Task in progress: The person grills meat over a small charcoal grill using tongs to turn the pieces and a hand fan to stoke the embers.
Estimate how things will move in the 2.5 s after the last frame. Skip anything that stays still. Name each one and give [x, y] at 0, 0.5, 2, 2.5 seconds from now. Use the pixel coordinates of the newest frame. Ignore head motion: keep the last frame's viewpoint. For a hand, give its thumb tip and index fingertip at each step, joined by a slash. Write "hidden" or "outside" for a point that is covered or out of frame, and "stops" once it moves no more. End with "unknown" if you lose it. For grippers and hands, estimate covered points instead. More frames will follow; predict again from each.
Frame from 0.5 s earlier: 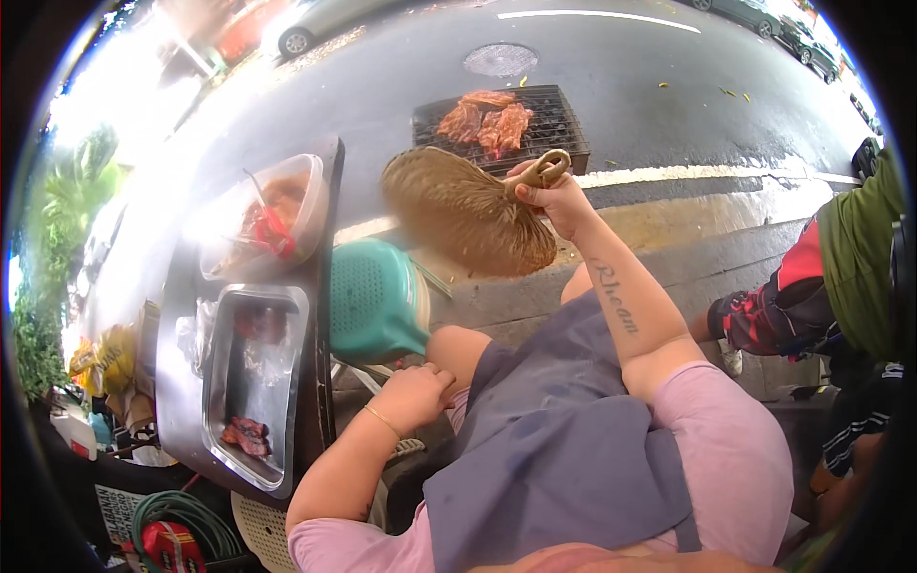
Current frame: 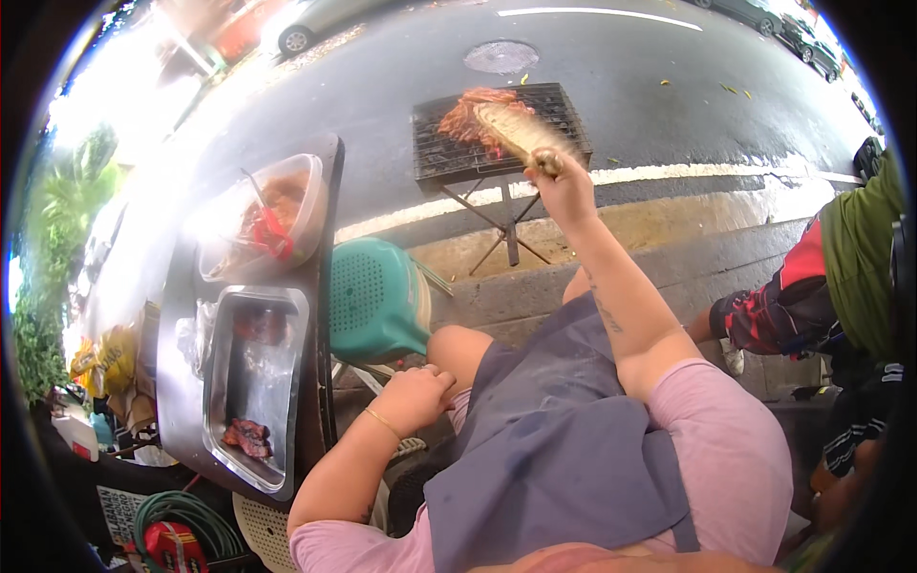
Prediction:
woven straw hand fan: [526, 136] [457, 233] [575, 226] [576, 226]
metal tongs with red handle: [266, 225] [266, 225] [240, 206] [419, 161]
left hand: [452, 404]/[446, 385] [452, 400]/[447, 384] [260, 235]/[248, 229] [426, 194]/[399, 171]
right hand: [517, 181]/[521, 164] [507, 199]/[503, 184] [568, 253]/[563, 244] [565, 253]/[561, 241]

